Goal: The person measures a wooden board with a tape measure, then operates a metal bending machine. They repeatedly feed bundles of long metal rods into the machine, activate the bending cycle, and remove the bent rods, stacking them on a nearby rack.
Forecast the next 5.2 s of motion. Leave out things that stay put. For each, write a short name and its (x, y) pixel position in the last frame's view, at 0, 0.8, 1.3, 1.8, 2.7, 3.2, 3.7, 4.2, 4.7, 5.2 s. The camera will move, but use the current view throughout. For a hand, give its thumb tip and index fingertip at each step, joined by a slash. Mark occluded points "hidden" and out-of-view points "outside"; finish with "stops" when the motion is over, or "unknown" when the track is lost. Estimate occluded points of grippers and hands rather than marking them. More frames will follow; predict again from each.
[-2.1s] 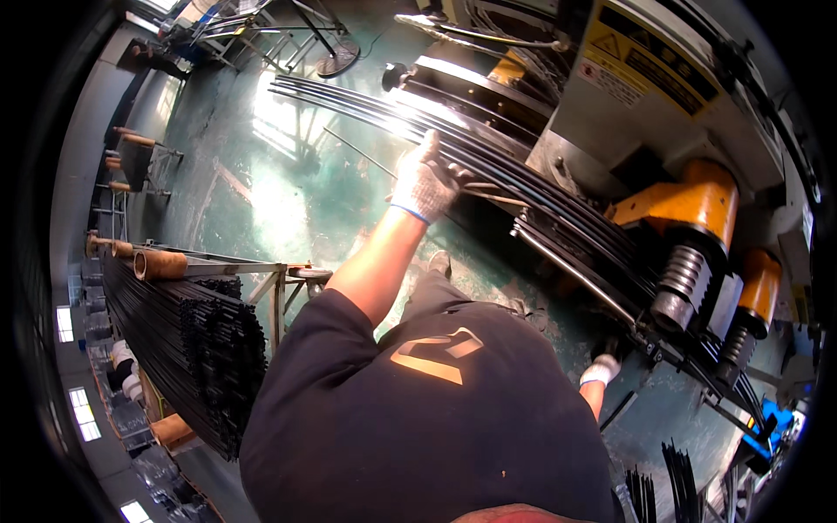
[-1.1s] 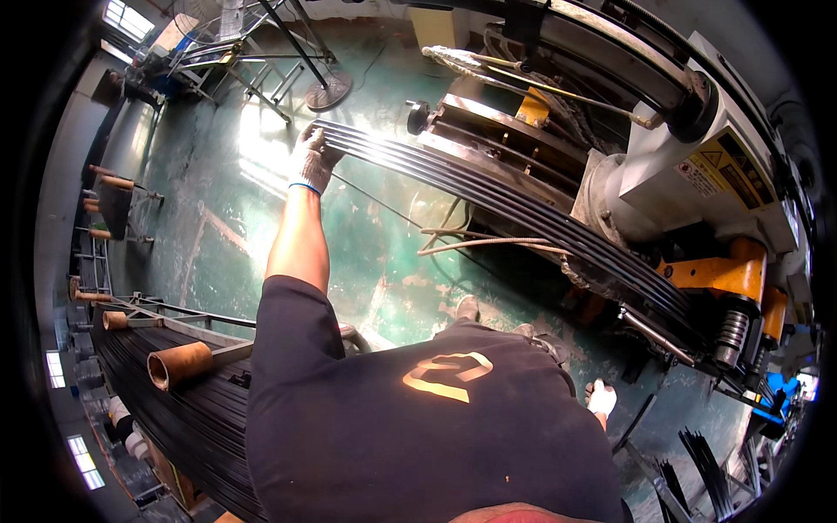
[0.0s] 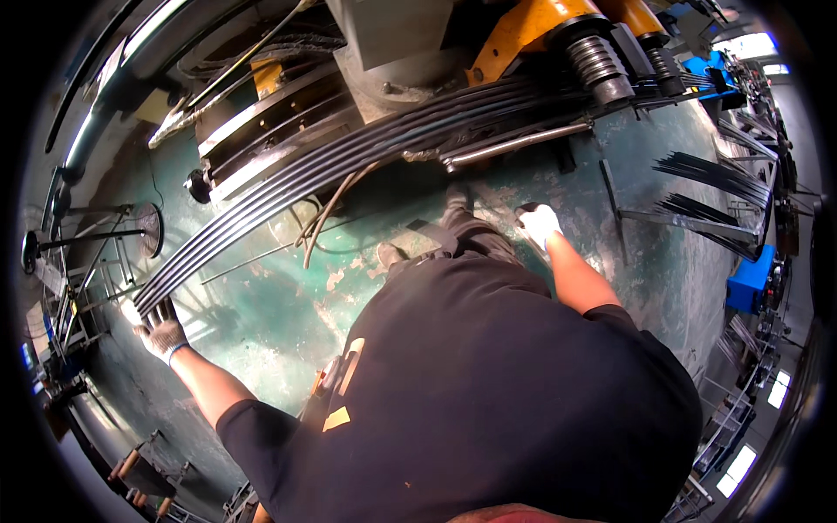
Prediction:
bundle of black metal rods: (438, 120) (528, 86) (528, 86) (528, 86) (655, 90) (705, 118) (705, 103) hidden (692, 104) (643, 95)
left hand: (135, 324)/(141, 300) (354, 222)/(353, 217) (362, 230)/(370, 226) (295, 193)/(313, 188) unknown
right hand: (518, 212)/(518, 217) (538, 157)/(538, 158) (549, 259)/(552, 265) (580, 144)/(576, 142) (629, 89)/(626, 88) unknown

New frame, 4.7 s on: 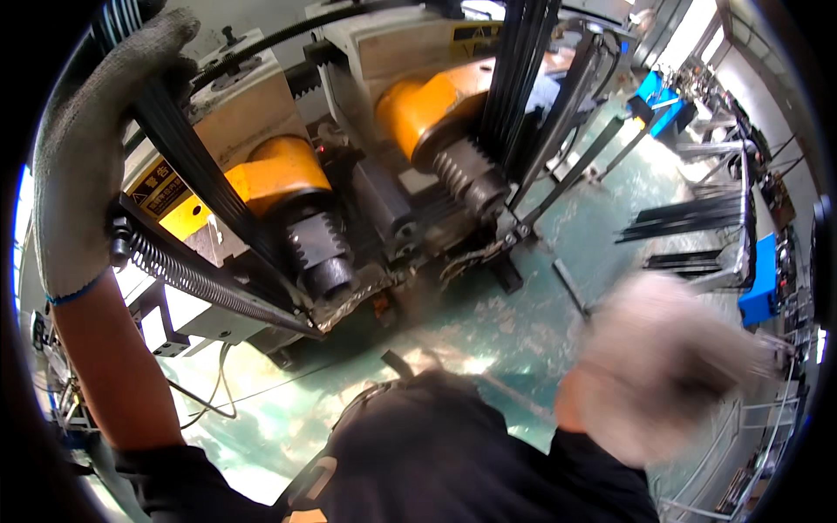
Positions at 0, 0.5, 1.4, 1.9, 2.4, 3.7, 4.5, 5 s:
bundle of black metal rods: (373, 268) (423, 242) (425, 235) (476, 272) (671, 358) hidden hidden hidden
left hand: (150, 55)/(178, 19) (113, 70)/(133, 43) (113, 68)/(120, 57) (41, 250)/(49, 184) (441, 396)/(443, 387) (584, 404)/(575, 402) outside outside
right hand: (643, 333)/(653, 322) (434, 207)/(428, 198) (422, 216)/(416, 198) (464, 237)/(457, 232) (689, 322)/(682, 327) (639, 346)/(642, 341) outside unknown

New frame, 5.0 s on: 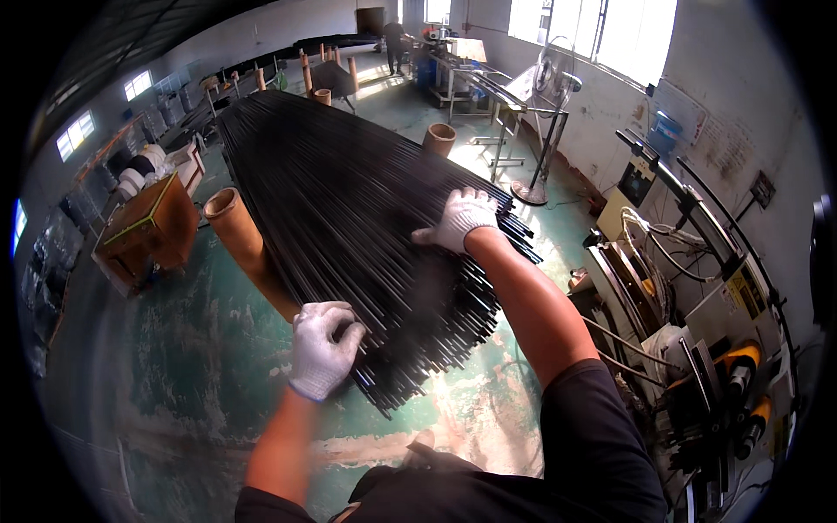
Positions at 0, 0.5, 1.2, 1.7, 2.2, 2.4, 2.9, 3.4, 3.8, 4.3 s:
bundle of black metal rods: hidden hidden (370, 213) (438, 284) (457, 390) (494, 429) (650, 425) (703, 394) (702, 417) (698, 414)
left hand: (360, 327)/(352, 325) (357, 319)/(353, 320) (356, 316)/(352, 319) (403, 426)/(411, 420) (483, 388)/(496, 397) (525, 409)/(535, 416) (679, 378)/(678, 380) (681, 263)/(688, 265) (657, 272)/(657, 279) (668, 298)/(666, 305)
right hand: (421, 236)/(462, 192) (416, 221)/(435, 215) (439, 262)/(469, 259) (607, 500)/(624, 492) outside outside (657, 514)/(661, 507) (703, 477)/(702, 471) (716, 436)/(717, 434) (706, 428)/(707, 422)

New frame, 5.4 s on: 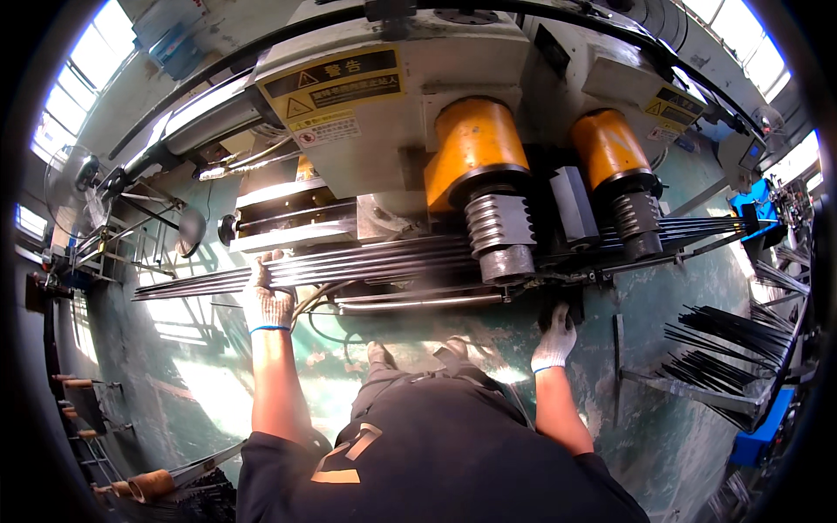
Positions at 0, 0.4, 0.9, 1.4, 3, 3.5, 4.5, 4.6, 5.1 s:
bundle of black metal rods: (438, 255) (401, 256) (291, 272) (279, 275) (433, 285) (433, 285) (521, 239) (545, 245) (572, 253)
left hand: (254, 260)/(262, 254) (241, 268)/(260, 259) (144, 295)/(154, 289) (141, 295)/(147, 291) (206, 326)/(222, 322) (326, 311)/(325, 308) (258, 268)/(273, 254) (248, 262)/(256, 245) (134, 183)/(153, 159)
right hand: (564, 306)/(557, 302) (498, 320)/(494, 325) (507, 360)/(505, 367) (493, 359)/(497, 362) (477, 346)/(484, 352) (511, 320)/(517, 322) (553, 298)/(557, 293) (567, 274)/(567, 266) (572, 214)/(567, 208)

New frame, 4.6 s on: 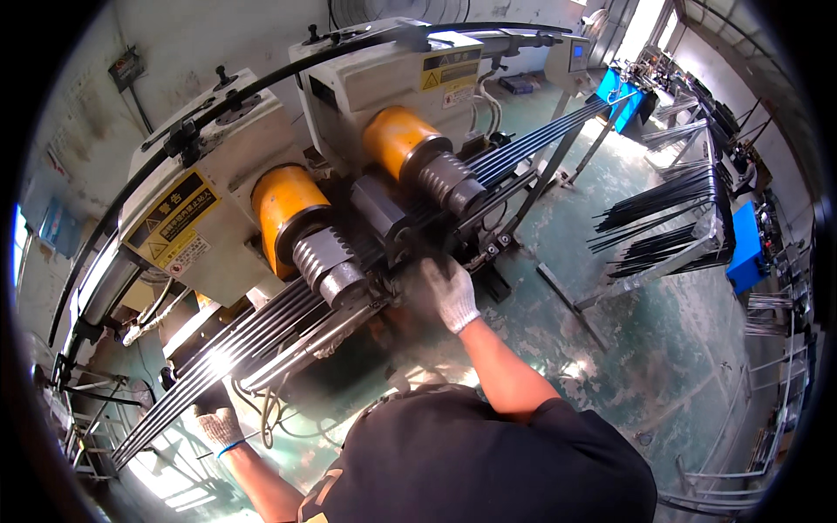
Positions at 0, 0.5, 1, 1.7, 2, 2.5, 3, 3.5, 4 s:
left hand: (188, 392)/(187, 375) (75, 349)/(80, 327) (106, 160)/(104, 156) (224, 66)/(205, 62) (221, 69)/(203, 71) (219, 72)/(197, 78) (193, 70)/(190, 78) (173, 105)/(168, 112) (137, 132)/(149, 130)
right hand: (427, 263)/(429, 256) (404, 213)/(402, 210) (398, 208)/(407, 204) (400, 211)/(411, 204) (401, 212)/(409, 203) (400, 214)/(410, 200) (399, 213)/(409, 199) (401, 226)/(400, 219) (395, 229)/(395, 228)

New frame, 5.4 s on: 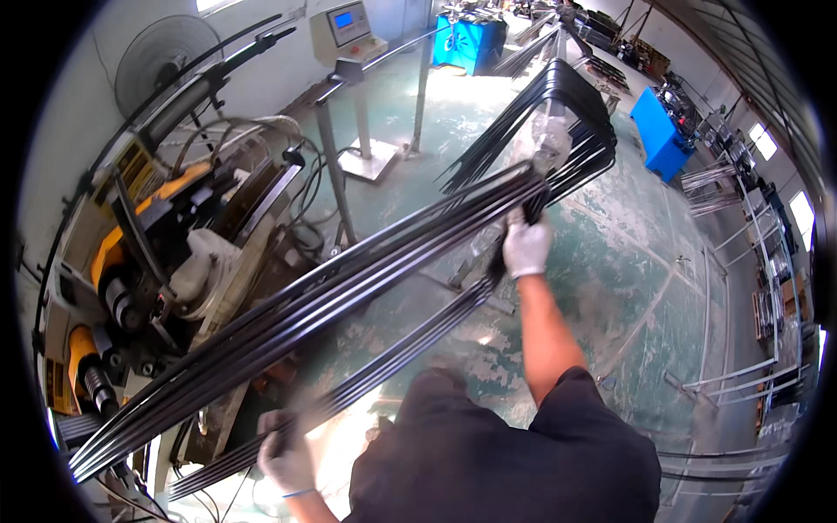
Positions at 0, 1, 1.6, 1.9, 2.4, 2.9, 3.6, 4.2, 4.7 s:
left hand: (274, 439)/(269, 414) (410, 390)/(398, 385) outside outside outside outside outside outside outside
right hand: (515, 204)/(521, 205) (557, 149)/(577, 146) (335, 429)/(328, 422) outside unknown

